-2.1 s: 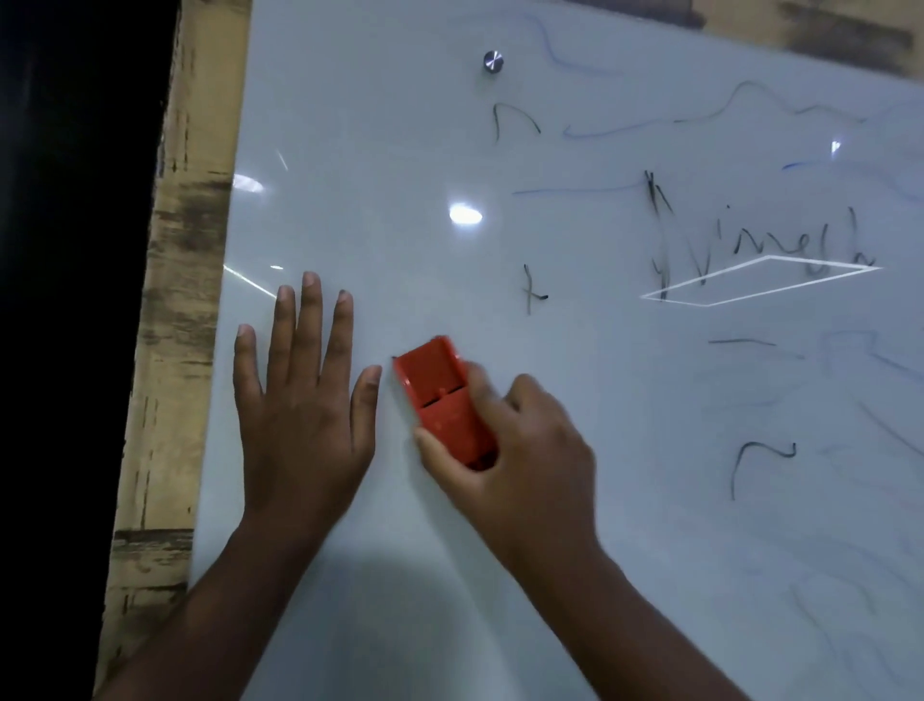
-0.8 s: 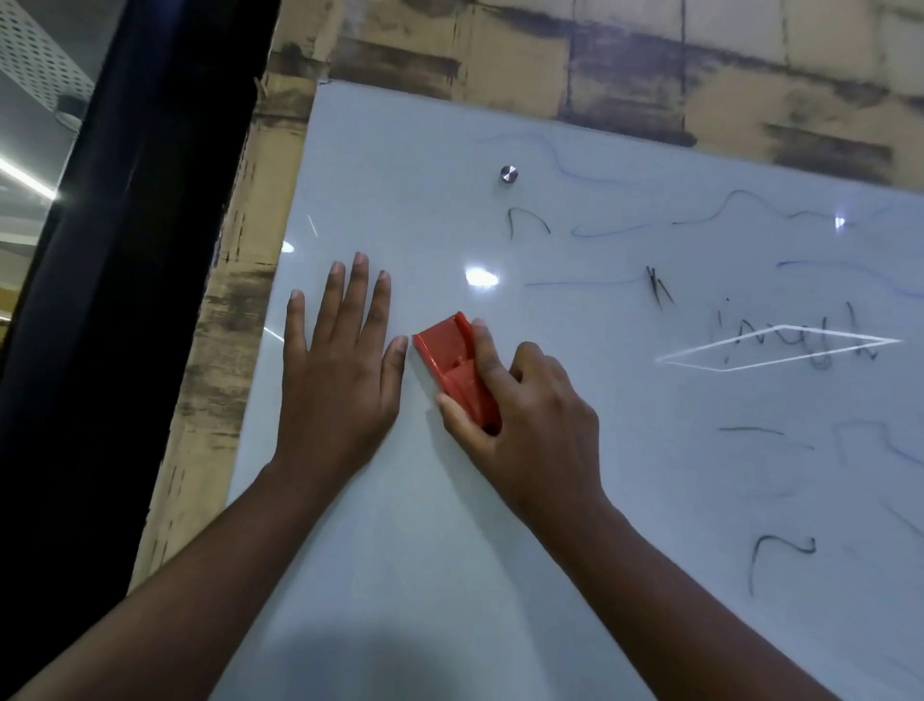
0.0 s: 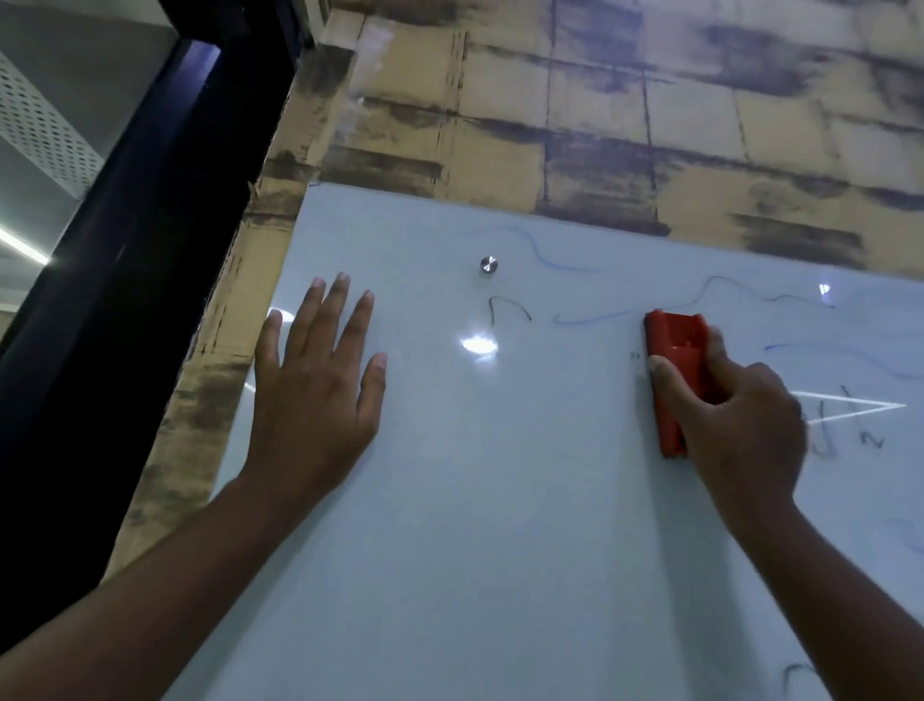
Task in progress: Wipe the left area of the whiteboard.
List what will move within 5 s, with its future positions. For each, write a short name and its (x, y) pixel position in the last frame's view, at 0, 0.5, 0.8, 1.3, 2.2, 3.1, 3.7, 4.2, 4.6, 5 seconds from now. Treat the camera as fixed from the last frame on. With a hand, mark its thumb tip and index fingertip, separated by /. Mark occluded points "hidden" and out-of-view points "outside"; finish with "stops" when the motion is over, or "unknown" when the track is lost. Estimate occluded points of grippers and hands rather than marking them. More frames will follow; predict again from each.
red whiteboard eraser: (681, 379) (430, 347) (571, 322) (547, 241) (579, 294) (750, 277) (712, 391) (696, 470) (782, 435) (732, 531)
left hand: (367, 354)/(353, 295) (368, 340)/(353, 280) (367, 342)/(352, 282) (370, 343)/(353, 284) (368, 346)/(350, 289) (586, 386)/(555, 327) (585, 388)/(552, 329) (584, 406)/(556, 344) (582, 436)/(560, 371) (586, 460)/(563, 396)
right hand: (661, 360)/(714, 324) (418, 357)/(457, 300) (554, 314)/(596, 261) (547, 248)/(558, 193) (594, 324)/(598, 275) (756, 298)/(777, 249) (746, 417)/(745, 364) (715, 510)/(718, 450) (800, 470)/(803, 414) (760, 576)/(755, 510)

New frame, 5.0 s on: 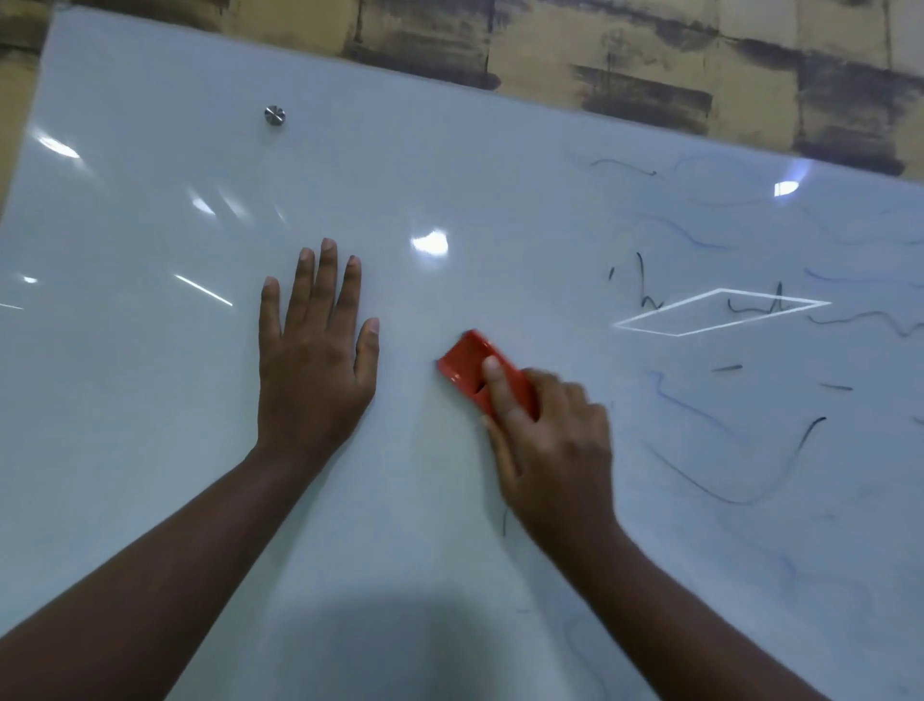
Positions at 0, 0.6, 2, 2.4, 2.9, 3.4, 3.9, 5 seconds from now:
red whiteboard eraser: (485, 377) (598, 403) (458, 671) (616, 580) (507, 690) outside outside outside
left hand: (359, 317)/(337, 254) (352, 383)/(330, 320) (349, 538)/(329, 473) (342, 586)/(326, 520) (346, 634)/(325, 566) (352, 677)/(329, 609) outside/(329, 658) outside
right hand: (501, 413)/(507, 359) (610, 436)/(622, 375) outside/(486, 640) (596, 622)/(639, 562) outside/(531, 684) outside outside outside

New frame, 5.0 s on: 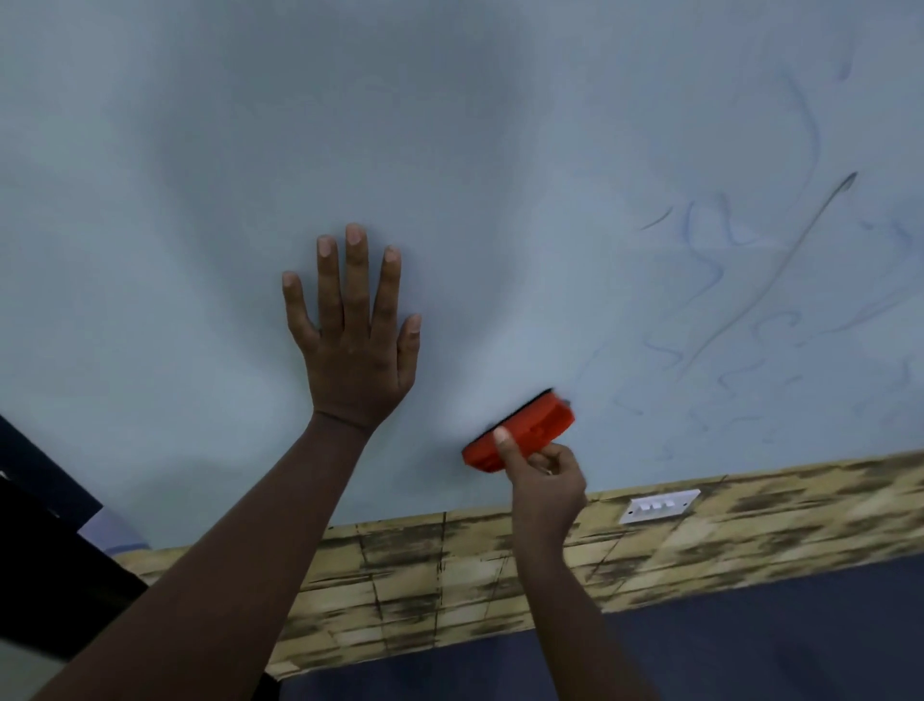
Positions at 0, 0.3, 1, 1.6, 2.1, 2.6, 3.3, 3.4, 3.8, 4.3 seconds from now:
red whiteboard eraser: (518, 431) (531, 398) (473, 493) (471, 459) (478, 519) (521, 466) (626, 476) (651, 451) (593, 419) (645, 419)
left hand: (402, 308)/(372, 245) (404, 310)/(375, 250) (409, 319)/(383, 261) (415, 324)/(394, 269) (415, 336)/(406, 278) (427, 345)/(419, 291) (495, 382)/(479, 337) (492, 383)/(476, 338) (498, 392)/(480, 347) (494, 403)/(479, 357)
right hand: (502, 430)/(525, 453) (523, 402)/(528, 437) (474, 486)/(465, 505) (469, 454)/(472, 464) (484, 511)/(479, 518) (524, 464)/(529, 467) (635, 469)/(630, 485) (659, 444)/(653, 458) (578, 421)/(601, 438) (641, 417)/(655, 411)

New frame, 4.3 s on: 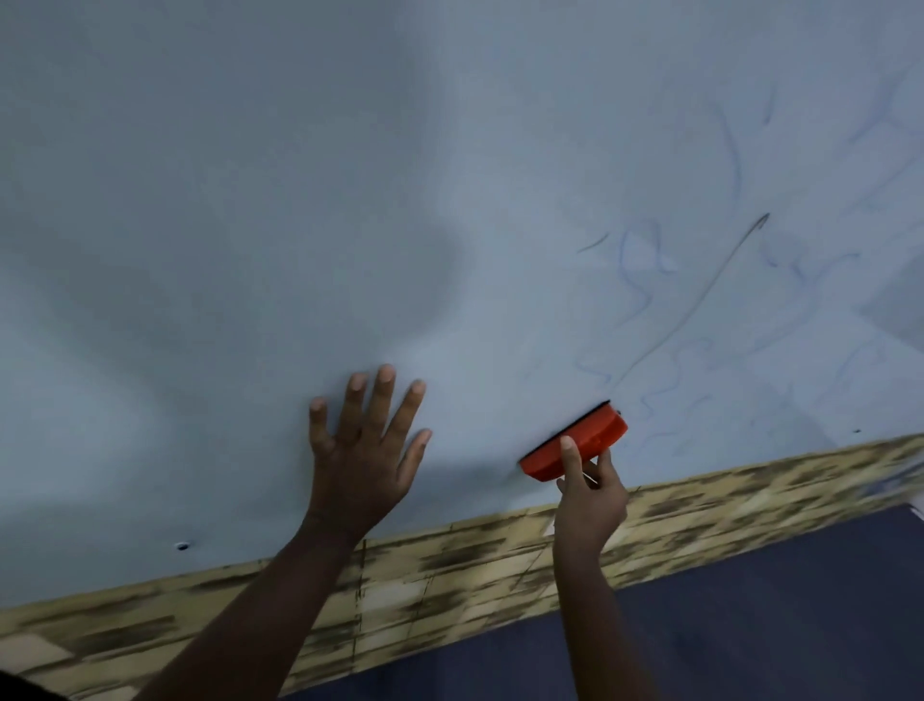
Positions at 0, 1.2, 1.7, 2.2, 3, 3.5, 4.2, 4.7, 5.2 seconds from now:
red whiteboard eraser: (573, 441) (526, 402) (704, 325) (493, 452) (712, 295) (591, 300) (590, 274) (841, 186) (637, 128)
left hand: (420, 424)/(405, 376) (455, 302)/(464, 237) (454, 307)/(465, 242) (459, 331)/(466, 271) (460, 342)/(465, 284) (457, 345)/(462, 286) (454, 311)/(437, 251) (491, 62)/outside (498, 70)/outside
right hand: (569, 439)/(582, 433) (515, 425)/(548, 371) (693, 336)/(736, 307) (489, 476)/(518, 424) (685, 302)/(726, 292) (575, 325)/(625, 270) (569, 295)/(621, 227) (843, 179)/(886, 160) (607, 150)/(688, 67)

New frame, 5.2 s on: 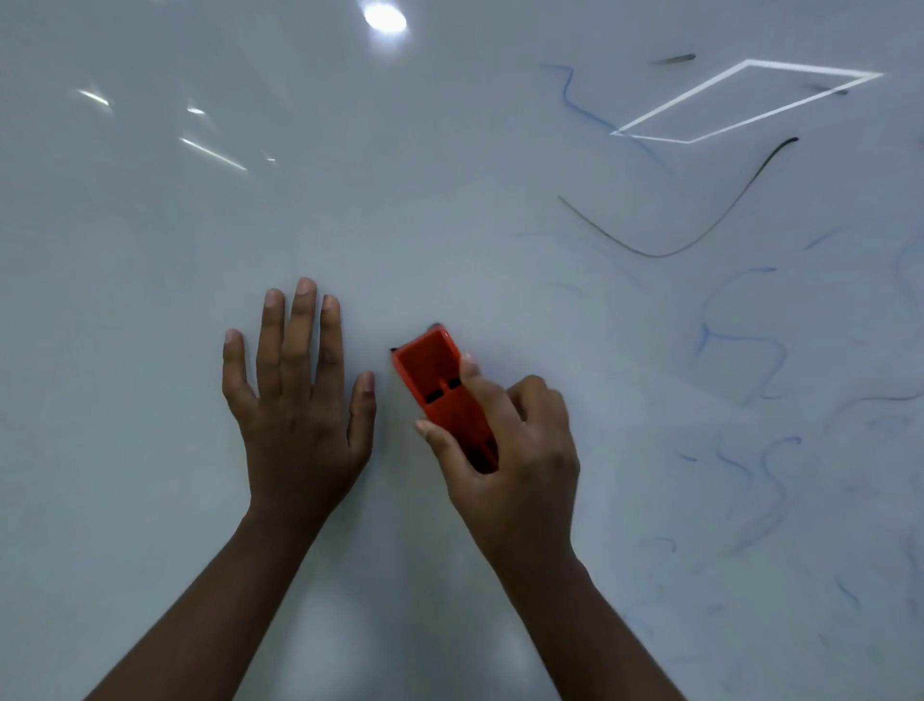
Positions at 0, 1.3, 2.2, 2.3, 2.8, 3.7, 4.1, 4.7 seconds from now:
red whiteboard eraser: (448, 397) (472, 243) (442, 134) (412, 133) (718, 49) outside outside outside
left hand: (355, 369)/(309, 301) (307, 175)/(259, 76) (328, 195)/(266, 89) (330, 199)/(268, 94) outside outside outside outside
right hand: (426, 416)/(478, 353) (448, 269)/(501, 201) (404, 151)/(469, 83) (368, 159)/(436, 76) outside outside outside outside

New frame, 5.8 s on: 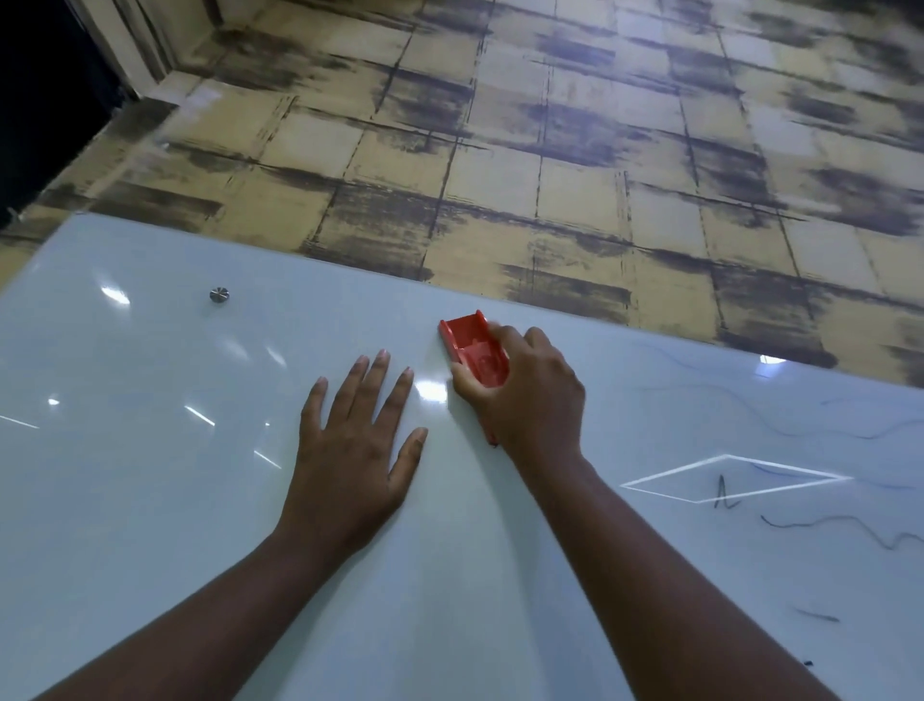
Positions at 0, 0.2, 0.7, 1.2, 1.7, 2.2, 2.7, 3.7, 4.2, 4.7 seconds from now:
red whiteboard eraser: (479, 361) (599, 371) (717, 411) (677, 446) (762, 454) (710, 567) (758, 670) outside outside outside
left hand: (414, 429)/(396, 371) (434, 434)/(402, 380) (590, 487)/(552, 429) (591, 514)/(575, 448) (592, 521)/(576, 454) (585, 573)/(567, 495) (588, 635)/(562, 552) outside outside outside
right hand: (466, 359)/(505, 315) (590, 360)/(627, 334) (702, 392)/(741, 374) (679, 460)/(699, 401) (742, 453)/(764, 403) (722, 596)/(727, 517) outside/(772, 635) outside outside outside

